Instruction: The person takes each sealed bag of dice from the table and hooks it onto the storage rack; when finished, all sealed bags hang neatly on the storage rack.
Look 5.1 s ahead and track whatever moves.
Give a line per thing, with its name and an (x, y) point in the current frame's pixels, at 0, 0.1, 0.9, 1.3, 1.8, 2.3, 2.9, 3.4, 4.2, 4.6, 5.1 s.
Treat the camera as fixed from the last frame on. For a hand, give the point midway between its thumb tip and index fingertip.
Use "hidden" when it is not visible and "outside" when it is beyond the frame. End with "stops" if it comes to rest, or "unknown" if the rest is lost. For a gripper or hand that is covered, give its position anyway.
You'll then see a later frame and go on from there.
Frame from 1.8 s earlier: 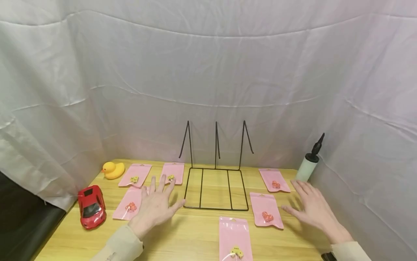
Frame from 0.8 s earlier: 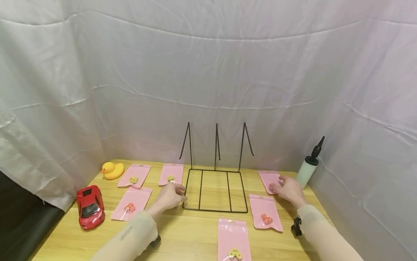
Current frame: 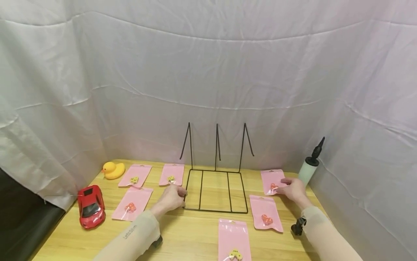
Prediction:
pink bag of red dice: (274, 182) (274, 181) (276, 176) (276, 174) (269, 179) (262, 184) (257, 178) (254, 175) (250, 171) (250, 167) (250, 163)
right hand: (280, 185) (281, 185) (285, 181) (288, 182) (283, 190) (277, 195) (271, 191) (268, 187) (263, 183) (262, 179) (262, 173)

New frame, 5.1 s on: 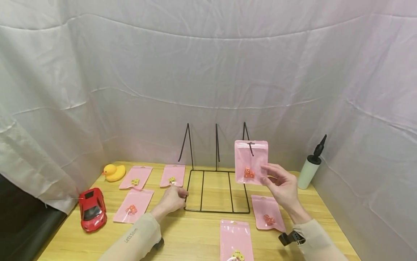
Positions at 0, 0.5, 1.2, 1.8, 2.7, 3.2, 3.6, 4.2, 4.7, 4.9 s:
pink bag of red dice: (251, 162) (249, 156) (247, 149) (246, 146) stops
right hand: (263, 173) (261, 166) (258, 158) (256, 154) (260, 163) (269, 183) (273, 203) (270, 211) (276, 213) (276, 211)

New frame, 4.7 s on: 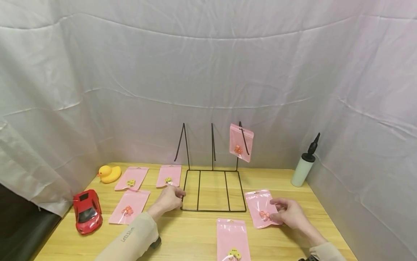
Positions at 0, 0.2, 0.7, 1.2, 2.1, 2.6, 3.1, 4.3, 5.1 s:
pink bag of red dice: (262, 209) (262, 208) (264, 209) (264, 203) (259, 194) (260, 191) (257, 184) (247, 175) (247, 170)
right hand: (271, 210) (272, 209) (275, 208) (274, 201) (274, 196) (277, 196) (274, 190) (262, 182) (261, 176)

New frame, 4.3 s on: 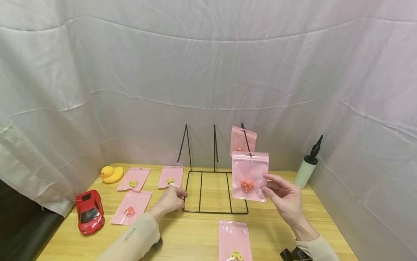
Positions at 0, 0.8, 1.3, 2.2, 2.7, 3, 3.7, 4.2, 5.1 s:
pink bag of red dice: (250, 176) (249, 172) (247, 168) (246, 157) (244, 152) (243, 150) (243, 147) stops
right hand: (265, 184) (264, 178) (261, 174) (259, 162) (256, 158) (254, 157) (253, 186) (241, 230) (243, 234)

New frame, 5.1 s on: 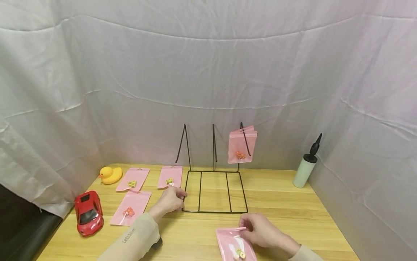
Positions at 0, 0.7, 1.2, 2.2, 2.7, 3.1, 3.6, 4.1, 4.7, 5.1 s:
pink bag of yellow dice: (235, 246) (234, 236) (230, 229) (234, 205) (228, 194) (222, 187) (218, 183) (217, 181) (217, 176) (216, 173)
right hand: (243, 233) (237, 223) (237, 217) (246, 196) (244, 185) (239, 179) (233, 176) (232, 174) (231, 170) (230, 166)

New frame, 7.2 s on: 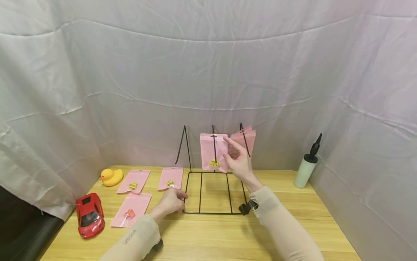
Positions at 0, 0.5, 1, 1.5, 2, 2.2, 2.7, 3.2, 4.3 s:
pink bag of red dice: (132, 210) (132, 210) (132, 210) (132, 210) (132, 210) (132, 210) (133, 212) (137, 214) (143, 213)
left hand: (186, 202) (186, 203) (186, 202) (185, 201) (155, 194) (144, 198) (139, 206) (137, 208) (139, 200)
right hand: (225, 146) (225, 151) (240, 169) (246, 191) (246, 198) (245, 200) stops

